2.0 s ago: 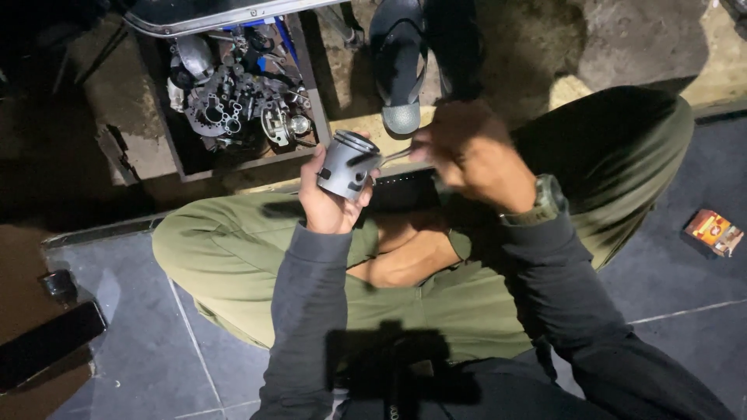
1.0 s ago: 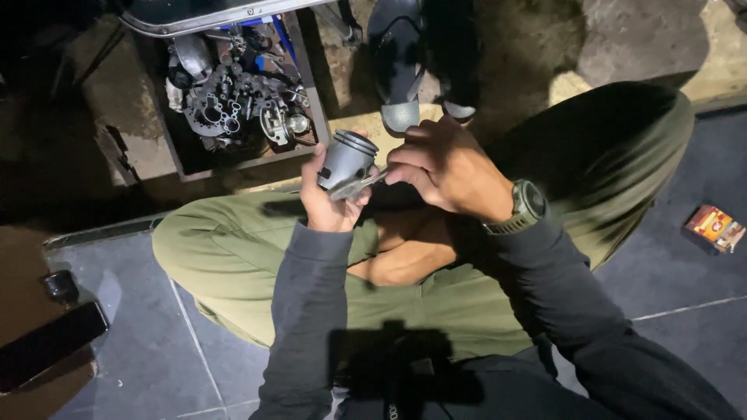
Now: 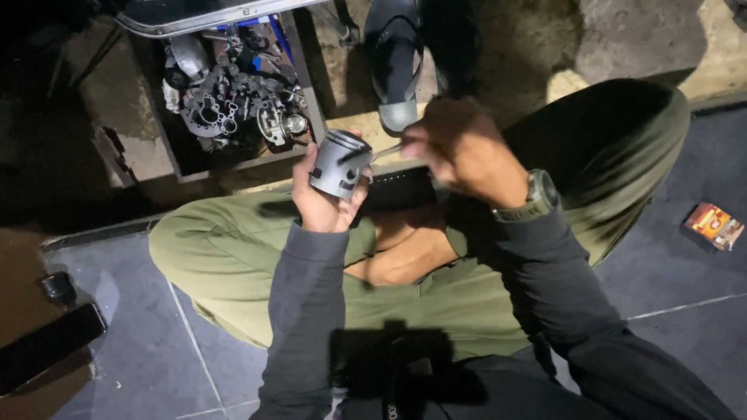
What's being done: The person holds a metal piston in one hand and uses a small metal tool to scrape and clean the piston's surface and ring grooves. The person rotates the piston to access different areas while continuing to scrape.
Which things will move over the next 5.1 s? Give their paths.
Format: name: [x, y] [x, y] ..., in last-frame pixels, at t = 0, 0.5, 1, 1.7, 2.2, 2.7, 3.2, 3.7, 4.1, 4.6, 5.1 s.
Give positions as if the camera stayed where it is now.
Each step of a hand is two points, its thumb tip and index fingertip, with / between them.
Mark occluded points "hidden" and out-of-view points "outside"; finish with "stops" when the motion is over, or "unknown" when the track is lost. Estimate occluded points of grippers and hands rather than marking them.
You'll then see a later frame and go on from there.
small metal scraping tool: [386, 152] [388, 148] [386, 152] [383, 157] [390, 148] [387, 155] [376, 169] [372, 173] [370, 173] [368, 177] [377, 164]
right hand: [403, 150]/[402, 146] [407, 146]/[405, 143] [400, 146]/[402, 145] [399, 155]/[401, 150] [412, 147]/[410, 143] [405, 151]/[407, 149] [396, 161]/[395, 154] [389, 164]/[389, 159] [384, 167]/[392, 162] [387, 165]/[389, 161] [395, 159]/[399, 155]

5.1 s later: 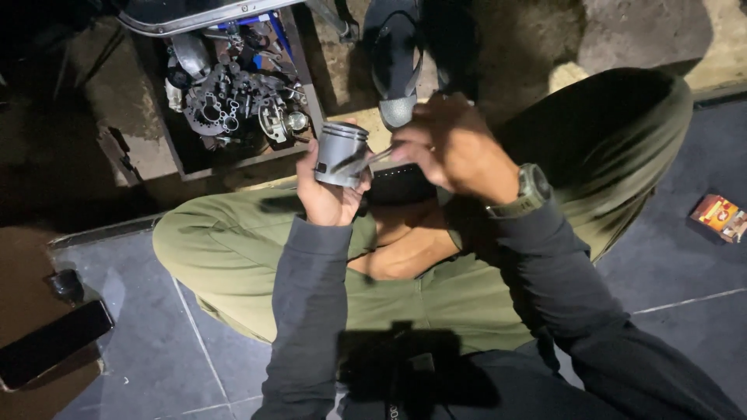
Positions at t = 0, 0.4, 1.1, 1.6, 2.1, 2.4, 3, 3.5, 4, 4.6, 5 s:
small metal scraping tool: [376, 157] [374, 162] [373, 163] [370, 168] [379, 156] [369, 168] [386, 143] [376, 158] [367, 168] [384, 142] [384, 142]
right hand: [393, 152]/[397, 148] [394, 152]/[400, 150] [393, 153]/[396, 146] [386, 158]/[391, 152] [392, 149]/[396, 145] [383, 157]/[387, 153] [402, 141]/[407, 137] [389, 153]/[394, 146] [380, 159]/[386, 153] [404, 139]/[406, 134] [401, 142]/[400, 136]

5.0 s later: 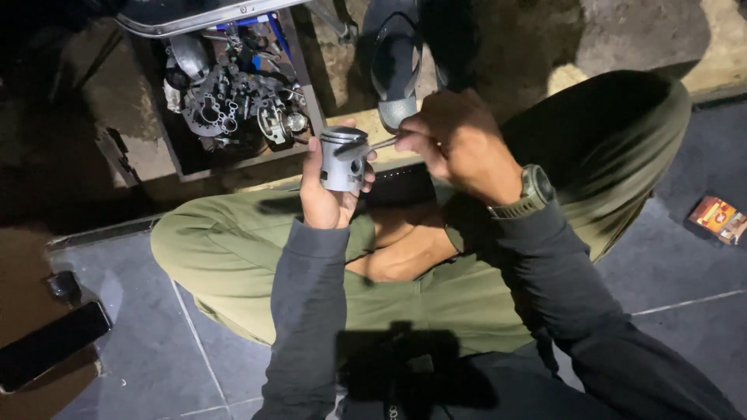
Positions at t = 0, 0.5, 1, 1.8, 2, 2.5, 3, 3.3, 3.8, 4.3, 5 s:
small metal scraping tool: [381, 145] [381, 143] [378, 150] [380, 144] [366, 165] [378, 149] [377, 150] [366, 169] [366, 168] [367, 167] [385, 145]
right hand: [397, 145]/[397, 139] [395, 142]/[398, 134] [390, 148]/[396, 144] [394, 139]/[404, 135] [381, 158]/[390, 152] [391, 148]/[397, 143] [391, 145]/[401, 144] [379, 156]/[390, 158] [380, 155]/[392, 156] [382, 156]/[388, 152] [402, 138]/[408, 134]

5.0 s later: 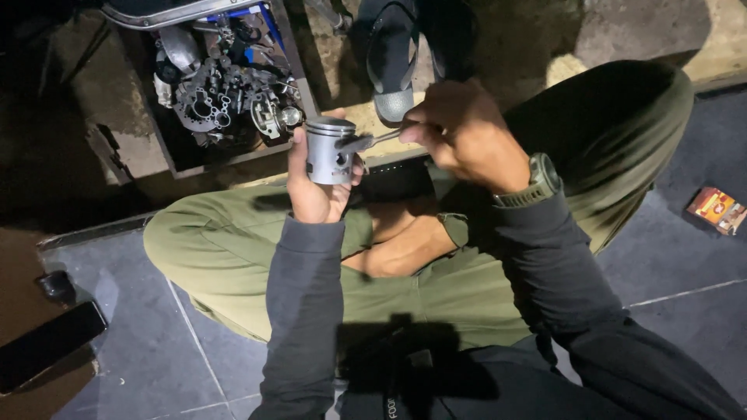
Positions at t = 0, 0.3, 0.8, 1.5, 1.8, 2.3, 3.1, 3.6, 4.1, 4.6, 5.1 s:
silver metal piston: [330, 150] [338, 151] [337, 152] [343, 151] [325, 150] [333, 149] [344, 151] [348, 151] [339, 151] [341, 152] [329, 151]
small metal scraping tool: [384, 138] [376, 147] [381, 140] [371, 155] [381, 142] [380, 141] [378, 145] [370, 156] [374, 150] [384, 143] [386, 138]
right hand: [401, 131]/[407, 127] [391, 140]/[396, 137] [398, 134]/[403, 136] [388, 144]/[394, 142] [397, 136]/[401, 131] [396, 132]/[401, 133] [396, 136]/[398, 133] [389, 140]/[388, 141] [393, 142]/[395, 139] [399, 136]/[401, 136] [405, 133]/[405, 130]

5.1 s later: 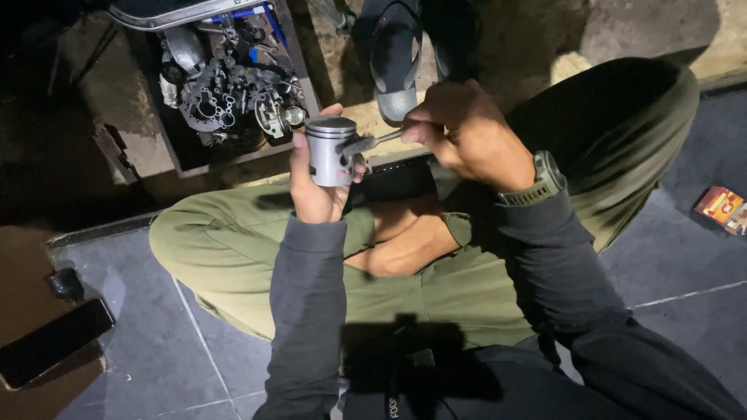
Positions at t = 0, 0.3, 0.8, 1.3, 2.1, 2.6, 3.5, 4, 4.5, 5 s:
silver metal piston: [330, 150] [347, 154] [335, 151] [345, 153] [339, 153] [331, 155] [336, 146] [343, 146] [350, 149] [338, 146]
small metal scraping tool: [386, 138] [374, 152] [386, 139] [388, 136] [379, 144] [384, 141] [390, 135] [374, 159] [377, 151] [386, 137]
left hand: [294, 137]/[339, 108] [308, 137]/[349, 111] [299, 136]/[342, 108] [313, 136]/[356, 116] [301, 139]/[350, 110] [287, 147]/[345, 110] [296, 138]/[341, 101] [298, 139]/[342, 100] [317, 138]/[352, 106] [298, 137]/[334, 101]
right hand: [405, 132]/[405, 129] [391, 143]/[392, 142] [403, 133]/[405, 137] [405, 126]/[408, 127] [393, 140]/[395, 137] [402, 135]/[403, 136] [407, 131]/[408, 129] [389, 146]/[394, 144] [390, 143]/[394, 142] [408, 122]/[410, 130]

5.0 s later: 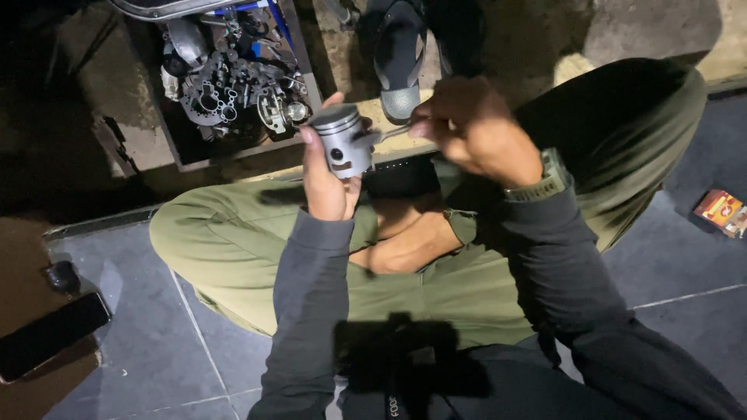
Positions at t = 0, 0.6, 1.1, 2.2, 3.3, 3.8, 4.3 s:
small metal scraping tool: [393, 133] [392, 140] [406, 121] [390, 140] [399, 130] stops
left hand: [304, 131]/[340, 97] [317, 132]/[352, 99] [301, 130]/[346, 99] [314, 129]/[357, 104] [299, 131]/[347, 102] stops

